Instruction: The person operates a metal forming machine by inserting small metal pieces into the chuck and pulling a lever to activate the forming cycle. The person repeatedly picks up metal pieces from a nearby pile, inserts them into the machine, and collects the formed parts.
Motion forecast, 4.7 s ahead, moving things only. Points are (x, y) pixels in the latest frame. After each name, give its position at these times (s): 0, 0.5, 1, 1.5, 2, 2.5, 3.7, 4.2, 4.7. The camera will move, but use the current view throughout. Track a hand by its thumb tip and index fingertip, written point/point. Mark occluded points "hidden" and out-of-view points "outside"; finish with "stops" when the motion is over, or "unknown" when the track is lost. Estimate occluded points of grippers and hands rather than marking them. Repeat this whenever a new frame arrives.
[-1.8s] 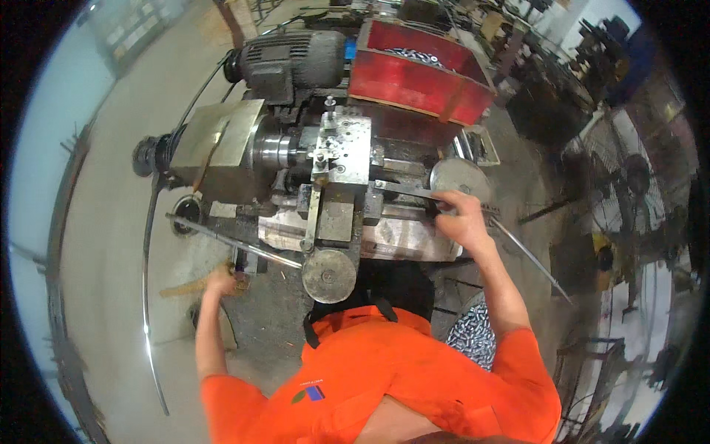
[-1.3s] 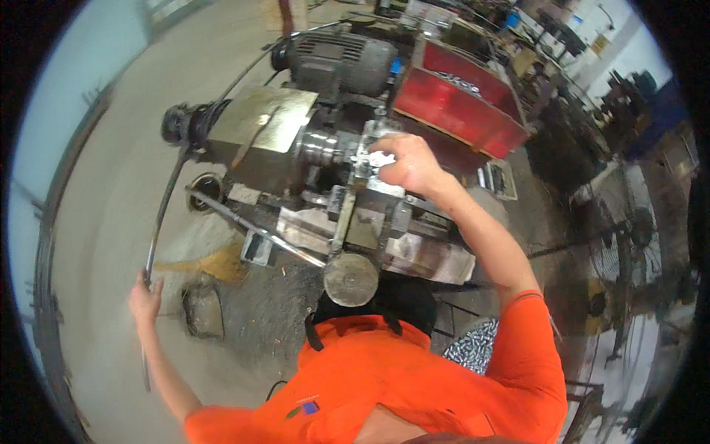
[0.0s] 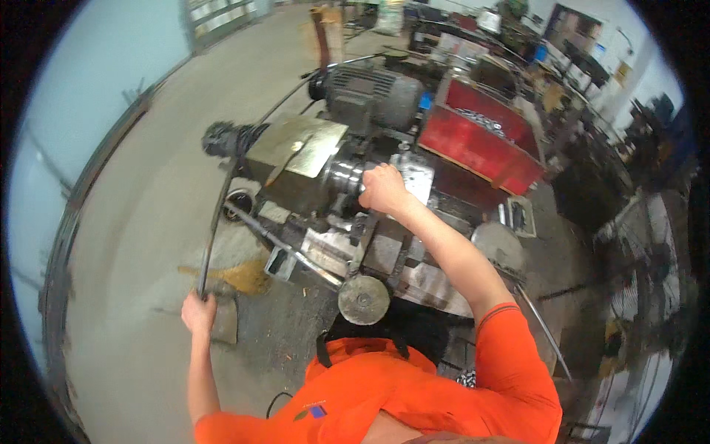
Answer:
long curved steel clamping lever: (205, 272) (214, 249) (214, 249) (214, 249) (214, 249) (214, 249) (214, 249) (200, 278) (165, 250)
small metal piece: hidden hidden hidden hidden hidden (367, 248) (370, 184) (363, 182) (378, 186)
left hand: (209, 295)/(198, 298) (249, 257)/(241, 241) (308, 243)/(305, 240) (307, 238)/(304, 236) (314, 243)/(308, 237) (373, 252)/(372, 256) (284, 231)/(287, 214) (207, 302)/(197, 300) (154, 270)/(151, 261)
right hand: (371, 193)/(375, 185) (496, 142)/(500, 120) (520, 344)/(524, 338) (486, 372)/(489, 365) (485, 367)/(491, 360) (471, 331)/(471, 317) (378, 212)/(376, 201) (370, 195)/(364, 189) (373, 195)/(372, 192)

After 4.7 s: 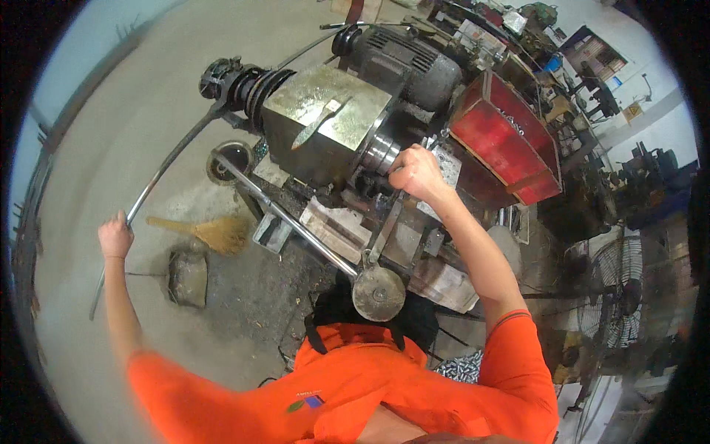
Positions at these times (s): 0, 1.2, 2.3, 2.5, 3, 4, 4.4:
long curved steel clamping lever: (139, 205) (160, 211) (160, 211) (160, 211) (160, 211) (154, 215) (140, 197)
steel feed lever with large disc: hidden (511, 338) (509, 342) (530, 330) stops
small metal piece: (395, 164) (374, 156) (374, 156) (374, 156) (374, 156) (380, 157) (369, 152)
left hand: (125, 228)/(122, 217) (238, 180)/(234, 185) (249, 180)/(248, 190) (244, 179)/(246, 186) (266, 230)/(255, 231) (153, 225)/(143, 226) (135, 209)/(128, 211)
right hand: (398, 176)/(395, 172) (504, 351)/(513, 346) (503, 352)/(512, 346) (517, 330)/(536, 322) (461, 343)/(469, 333) (393, 176)/(392, 169) (381, 173)/(384, 165)

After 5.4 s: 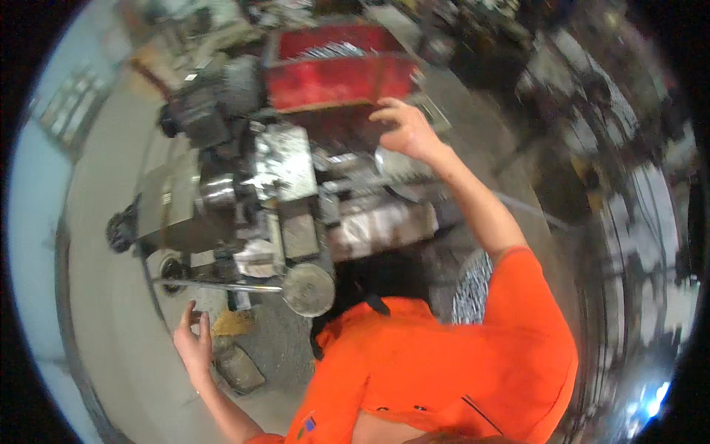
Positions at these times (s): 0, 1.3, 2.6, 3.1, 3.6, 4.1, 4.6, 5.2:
long curved steel clamping lever: (161, 316) (161, 316) (161, 316) (161, 316) (182, 352) (143, 346) (158, 355) (158, 355)
steel feed lever with large disc: (527, 208) (527, 208) (527, 208) (527, 208) (527, 208) (527, 208) (527, 208) (501, 233)
small metal piece: hidden hidden (324, 239) (255, 175) (254, 177) (253, 178) (248, 183) (248, 183)
left hand: (203, 315)/(190, 304) (233, 258)/(227, 260) (312, 245)/(309, 256) (165, 336)/(152, 324) (195, 369)/(188, 368) (149, 355)/(144, 350) (230, 307)/(223, 301) (186, 280)/(192, 283)
right hand: (390, 136)/(378, 116) (472, 275)/(473, 265) (338, 265)/(318, 257) (263, 191)/(261, 185) (253, 192)/(255, 185) (260, 195)/(254, 189) (445, 190)/(437, 174) (505, 248)/(508, 238)

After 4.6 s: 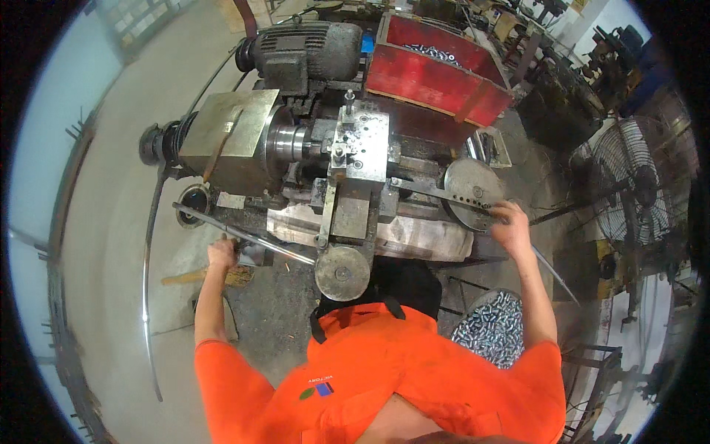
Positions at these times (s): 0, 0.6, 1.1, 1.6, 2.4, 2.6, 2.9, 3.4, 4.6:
long curved steel clamping lever: (146, 277) (146, 277) (146, 277) (146, 277) (146, 277) (146, 277) (146, 277) (137, 271) (175, 278)
steel feed lever with large disc: (547, 264) (520, 286) (480, 298) (532, 273) (542, 258) stops
small metal piece: (315, 145) (315, 145) (315, 145) (315, 145) (315, 145) (315, 145) (315, 145) (312, 145) (351, 119)
left hand: (238, 257)/(233, 248) (209, 214)/(212, 220) (210, 212)/(216, 217) (214, 210)/(221, 218) (251, 255)/(243, 253) (251, 259)/(241, 255) (208, 257)/(203, 247) (140, 282)/(137, 287) (190, 290)/(174, 291)
right hand: (494, 228)/(493, 210) (517, 301)/(522, 292) (469, 327)/(466, 320) (530, 283)/(540, 274) (472, 287)/(475, 275) (481, 256)/(482, 239) (382, 170)/(372, 148) (314, 162)/(319, 153) (356, 133)/(363, 124)

